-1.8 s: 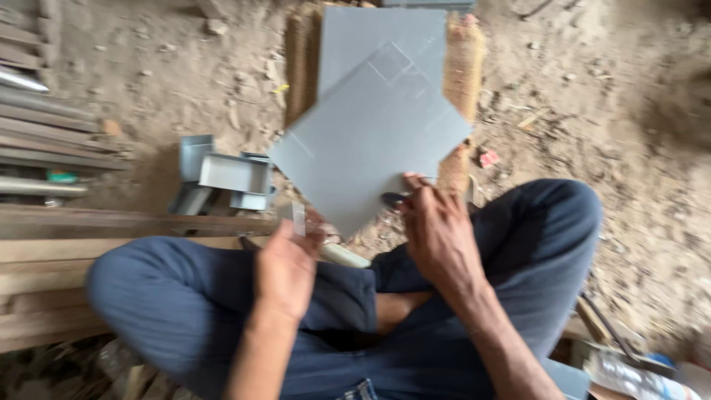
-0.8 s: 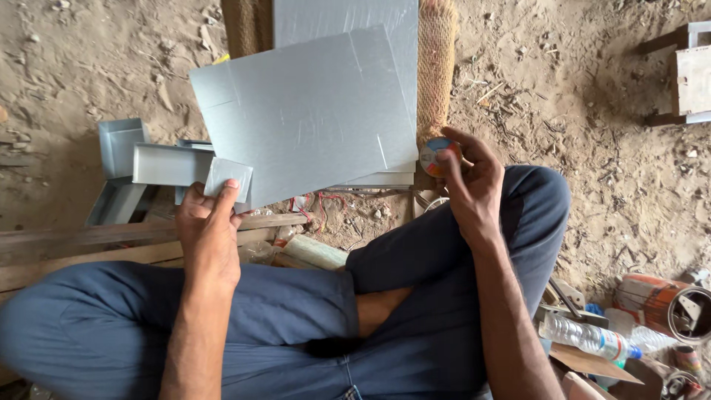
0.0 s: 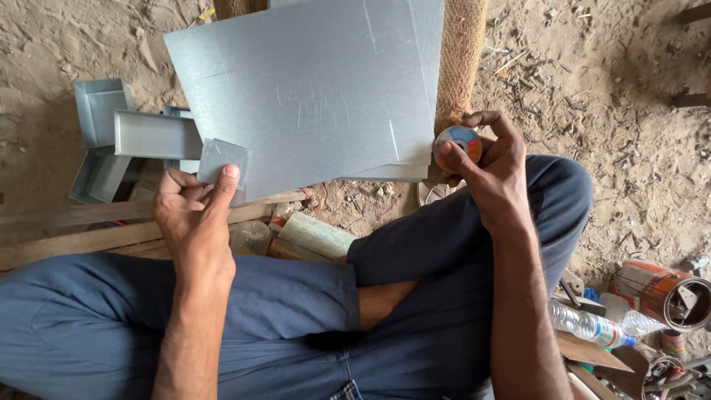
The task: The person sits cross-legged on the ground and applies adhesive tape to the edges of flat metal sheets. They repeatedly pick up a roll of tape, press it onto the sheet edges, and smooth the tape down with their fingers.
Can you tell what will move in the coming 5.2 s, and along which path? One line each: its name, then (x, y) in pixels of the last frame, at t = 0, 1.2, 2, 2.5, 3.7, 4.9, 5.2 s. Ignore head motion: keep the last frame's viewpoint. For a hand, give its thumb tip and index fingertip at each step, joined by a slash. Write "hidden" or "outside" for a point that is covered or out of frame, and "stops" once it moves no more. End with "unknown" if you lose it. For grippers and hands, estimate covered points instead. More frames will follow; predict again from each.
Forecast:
orange and blue disc: (458, 149) (457, 143) (453, 143) (478, 123) (486, 123) (491, 119) (495, 116)
small square metal piece: (222, 163) (229, 167) (231, 167) (225, 164) (256, 172) stops
left hand: (233, 173)/(207, 179) (237, 174)/(212, 189) (239, 175)/(214, 190) (233, 179)/(207, 168) (202, 179)/(207, 167) (187, 176)/(201, 174) (169, 184)/(189, 183)
right hand: (444, 144)/(464, 127) (449, 147)/(458, 119) (445, 147)/(449, 124) (488, 122)/(495, 96) (482, 119)/(487, 98) (486, 119)/(490, 100) (487, 127)/(522, 96)

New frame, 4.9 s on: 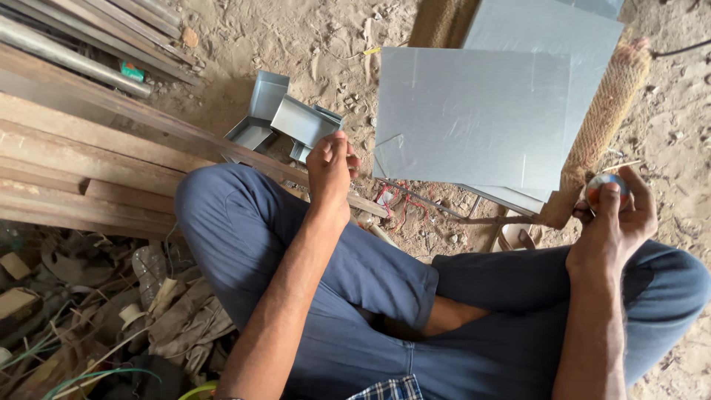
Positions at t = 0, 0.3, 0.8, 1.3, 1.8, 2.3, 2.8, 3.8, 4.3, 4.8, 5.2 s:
orange and blue disc: (607, 192) (611, 190) (504, 172) (489, 160) stops
left hand: (342, 135)/(350, 139) (329, 134)/(340, 141) (394, 154)/(393, 164) (461, 203)/(456, 191) (461, 204)/(469, 190) (441, 212)/(444, 198) (465, 205)/(465, 194) (458, 193)/(450, 194) (454, 191)/(454, 186) stops
right hand: (610, 184)/(619, 170) (608, 191)/(655, 176) (518, 178)/(533, 156) (455, 212)/(470, 183) (476, 214)/(488, 204) (477, 221)/(483, 223) (475, 227)/(482, 205) (464, 204)/(468, 197) stops

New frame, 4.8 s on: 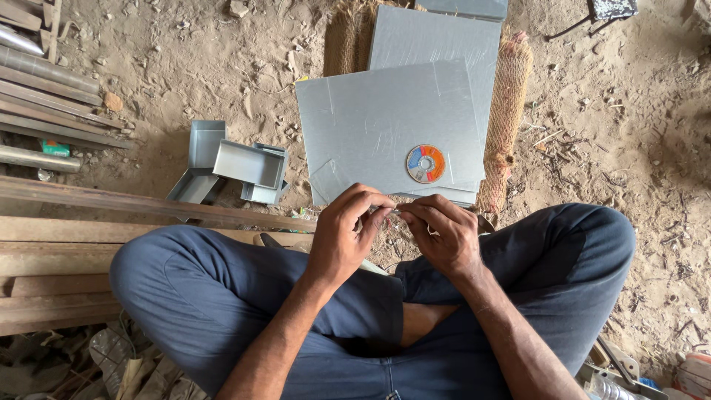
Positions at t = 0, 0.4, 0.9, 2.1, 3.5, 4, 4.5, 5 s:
left hand: (389, 210)/(389, 203) (389, 211)/(388, 204) (391, 211)/(391, 203) (391, 213)/(390, 205) (396, 213)/(392, 213) (392, 213)/(387, 214) (384, 207)/(379, 220) (403, 219)/(396, 205)
right hand: (401, 214)/(402, 205) (403, 214)/(404, 204) (396, 218)/(410, 201) (405, 209)/(409, 212) (407, 209)/(407, 204) (415, 204)/(420, 201) (440, 188)/(444, 186) (405, 210)/(407, 205)

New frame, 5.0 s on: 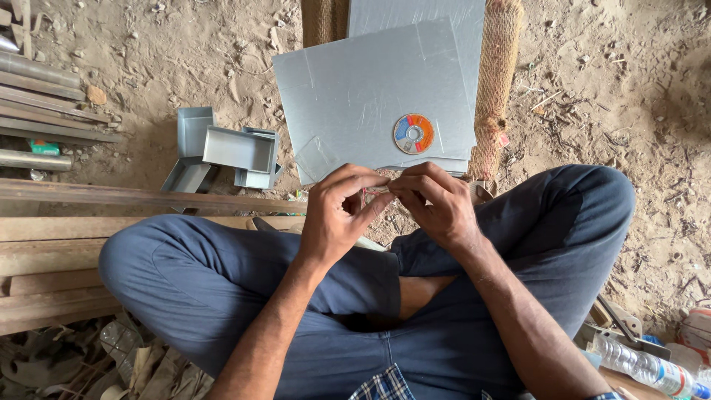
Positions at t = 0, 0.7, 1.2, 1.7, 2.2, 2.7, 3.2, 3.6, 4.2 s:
right hand: (396, 187)/(397, 182) (400, 184)/(402, 184) (403, 181)/(404, 189) (405, 182)/(412, 200) (394, 188)/(398, 172) (399, 186)/(400, 184) (402, 182)/(404, 189) (402, 182)/(409, 194) (405, 179)/(416, 200)

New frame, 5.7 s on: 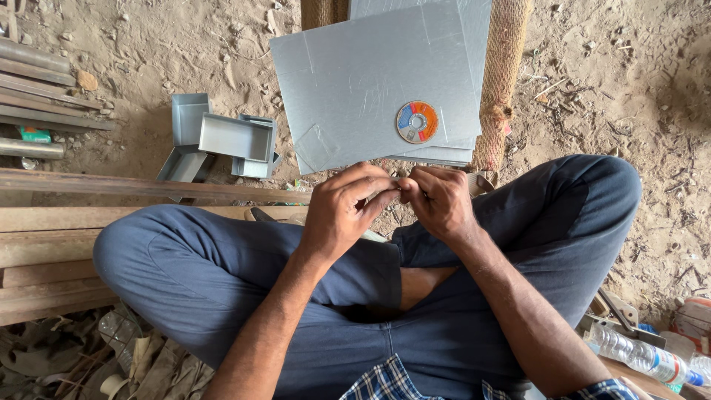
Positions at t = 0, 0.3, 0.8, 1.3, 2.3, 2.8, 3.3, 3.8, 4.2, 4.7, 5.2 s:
left hand: (399, 196)/(395, 185) (395, 189)/(390, 186) (390, 182)/(385, 176) (387, 183)/(383, 180) (384, 197)/(389, 180) (393, 195)/(392, 185) (381, 189)/(376, 186) stops
right hand: (401, 177)/(411, 192) (404, 175)/(399, 174) (392, 176)/(399, 169) (403, 175)/(407, 169) (414, 190)/(420, 186) (398, 188)/(401, 184) (405, 183)/(396, 159) (391, 184)/(398, 170) (394, 178)/(396, 180) (396, 175)/(398, 177) (400, 173)/(397, 175)

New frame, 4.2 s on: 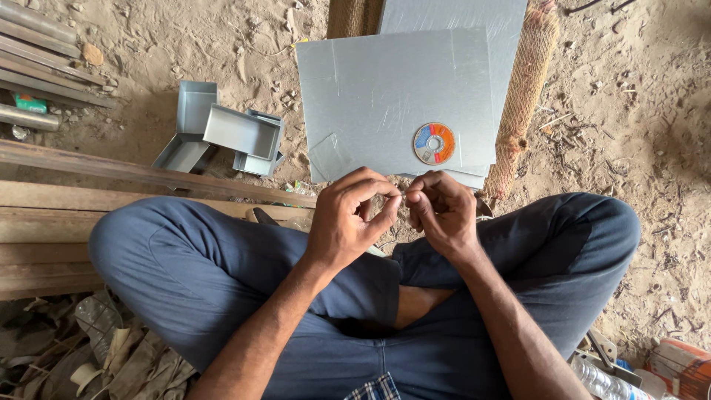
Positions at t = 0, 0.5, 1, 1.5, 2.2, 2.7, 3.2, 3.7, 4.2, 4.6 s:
left hand: (400, 201)/(395, 198) (399, 199)/(395, 192) (403, 199)/(399, 194) (384, 190)/(378, 187) (373, 174)/(369, 169) (374, 173)/(369, 170) (379, 178)/(372, 175) (381, 184)/(375, 181) stops
right hand: (412, 192)/(413, 194) (415, 189)/(417, 191) (420, 188)/(416, 189) (388, 191)/(382, 193) (377, 184)/(371, 188) (377, 178)/(371, 184) (397, 181)/(379, 189) (393, 184)/(388, 193) (390, 180)/(385, 194) (396, 176)/(387, 188)

